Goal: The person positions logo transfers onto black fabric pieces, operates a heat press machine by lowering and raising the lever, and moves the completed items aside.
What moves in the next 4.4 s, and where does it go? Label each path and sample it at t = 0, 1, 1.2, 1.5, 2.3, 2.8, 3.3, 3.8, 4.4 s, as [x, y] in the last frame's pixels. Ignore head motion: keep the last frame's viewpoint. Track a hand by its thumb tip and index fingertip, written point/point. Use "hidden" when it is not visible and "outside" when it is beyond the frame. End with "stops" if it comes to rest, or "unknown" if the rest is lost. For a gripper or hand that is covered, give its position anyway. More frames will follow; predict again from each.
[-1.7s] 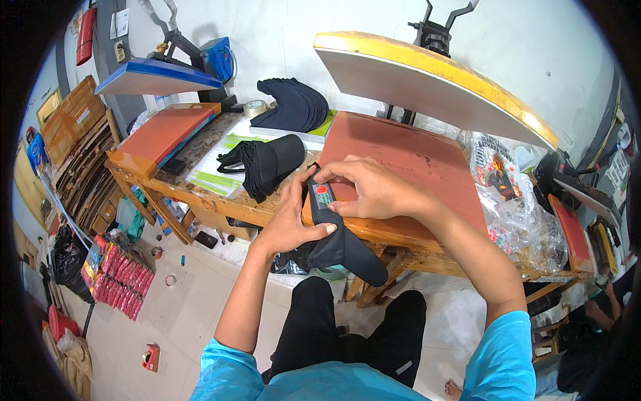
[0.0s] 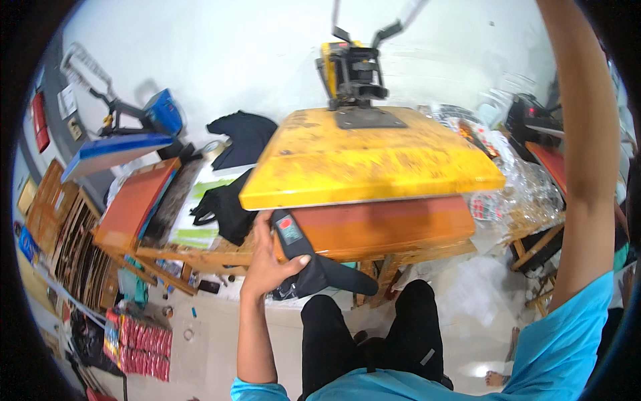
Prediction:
yellow heat press lid with lever: [369, 155] [368, 173] [365, 175] [350, 190] [428, 181] [417, 177] [417, 176] [420, 176] [424, 176]
left hand: [309, 257]/[275, 203] [311, 254]/[278, 202] [311, 255]/[276, 202] [293, 272]/[256, 214] [375, 146]/[396, 123] [389, 168]/[400, 147] stops
right hand: outside [370, 135]/[430, 113] [368, 149]/[424, 128] [386, 163]/[411, 141] [347, 200]/[346, 188] [353, 197]/[364, 199] [348, 192]/[359, 199] [351, 188]/[357, 194] [350, 189]/[357, 194]

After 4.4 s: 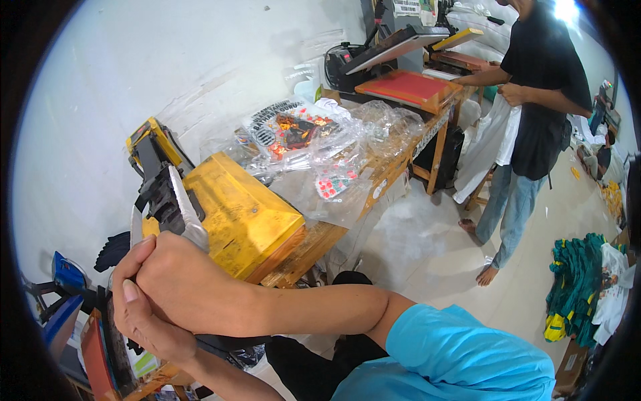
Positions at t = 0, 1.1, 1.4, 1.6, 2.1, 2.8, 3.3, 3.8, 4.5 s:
black fabric visor: [232, 342] [237, 325] [241, 322] [241, 322] [240, 323] [232, 326] [228, 334] [229, 335] [232, 330]
yellow heat press lid with lever: [226, 219] [178, 267] [178, 264] [177, 263] [174, 269] [165, 245] [136, 230] [104, 210] [104, 210]
clear logo transfer film: hidden hidden hidden hidden hidden [160, 335] [160, 335] [160, 335] [172, 326]
left hand: [123, 286]/[142, 246] [210, 328]/[161, 311] [215, 321]/[162, 306] [216, 321]/[162, 308] [214, 322]/[164, 308] [210, 326]/[162, 306] [202, 337]/[158, 312] [205, 336]/[158, 314] [207, 331]/[160, 311]
right hand: [151, 293]/[161, 290] [158, 277]/[178, 263] [160, 270]/[179, 259] [159, 267]/[177, 257] [142, 257]/[160, 244] unknown

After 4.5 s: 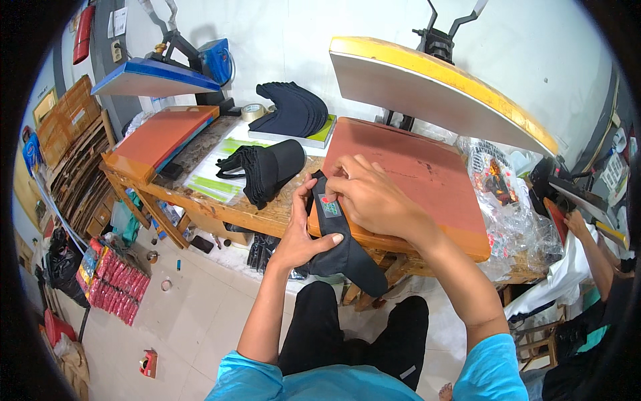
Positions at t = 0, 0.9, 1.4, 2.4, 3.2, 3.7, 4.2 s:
black fabric visor: [343, 254] [344, 253] [343, 253] [341, 252] [326, 254] [339, 261] [342, 269]
clear logo transfer film: [330, 206] [332, 206] [331, 205] [341, 173] hidden hidden hidden
left hand: [341, 238]/[313, 179] [341, 238]/[314, 179] [340, 238]/[315, 179] [341, 237]/[314, 179] [337, 237]/[310, 180] [343, 244]/[313, 183] [341, 249]/[313, 196]
right hand: [342, 196]/[336, 197] [349, 209]/[342, 211] [351, 210]/[345, 210] [353, 163]/[350, 144] [537, 63]/[545, 50] unknown

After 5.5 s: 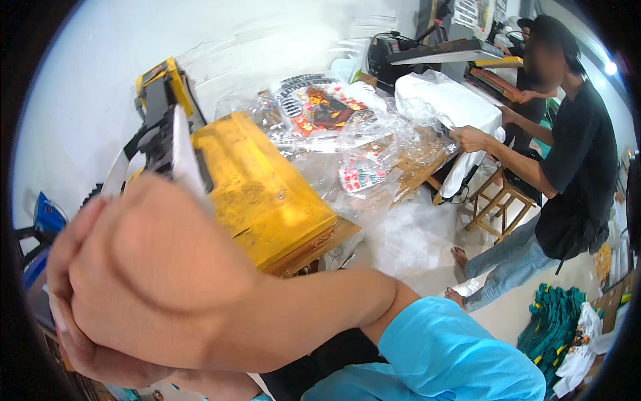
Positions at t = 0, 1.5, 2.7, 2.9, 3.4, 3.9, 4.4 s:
black fabric visor: hidden [213, 331] [213, 331] [213, 331] [213, 331] [213, 331] [221, 317]
yellow heat press lid with lever: [250, 195] [230, 194] [235, 194] [235, 195] [233, 194] [160, 249] [167, 250]
left hand: [117, 325]/[85, 240] [89, 291]/[115, 238] [93, 302]/[119, 233] [91, 303]/[118, 231] [91, 306]/[118, 233] [155, 370]/[139, 363] [182, 319]/[196, 331]
right hand: [120, 318]/[119, 285] [130, 291]/[138, 277] [137, 281]/[143, 279] [135, 282]/[141, 278] [137, 287]/[143, 279] [162, 280]/[169, 279] [153, 273]/[187, 262]

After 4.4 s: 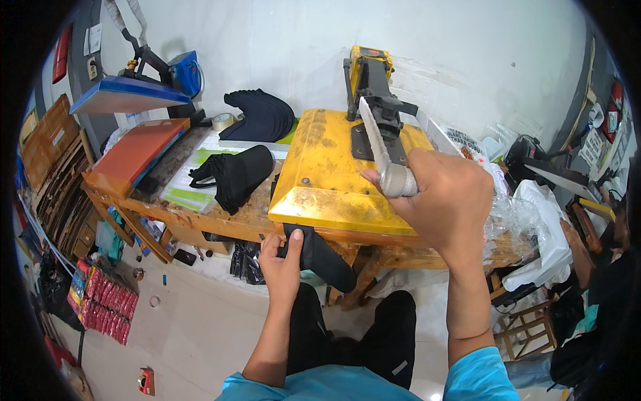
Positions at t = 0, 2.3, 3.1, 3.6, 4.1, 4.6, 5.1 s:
black fabric visor: [317, 256] [275, 308] [305, 325] [300, 325] [297, 318] stops
yellow heat press lid with lever: [356, 175] [314, 96] [314, 96] [314, 96] [314, 96] [314, 96] hidden
left hand: [296, 231]/[292, 249] [261, 311]/[271, 291] [303, 327]/[295, 334] [304, 322]/[302, 331] [296, 314]/[303, 324] [303, 325]/[304, 327] [304, 328]/[305, 329]

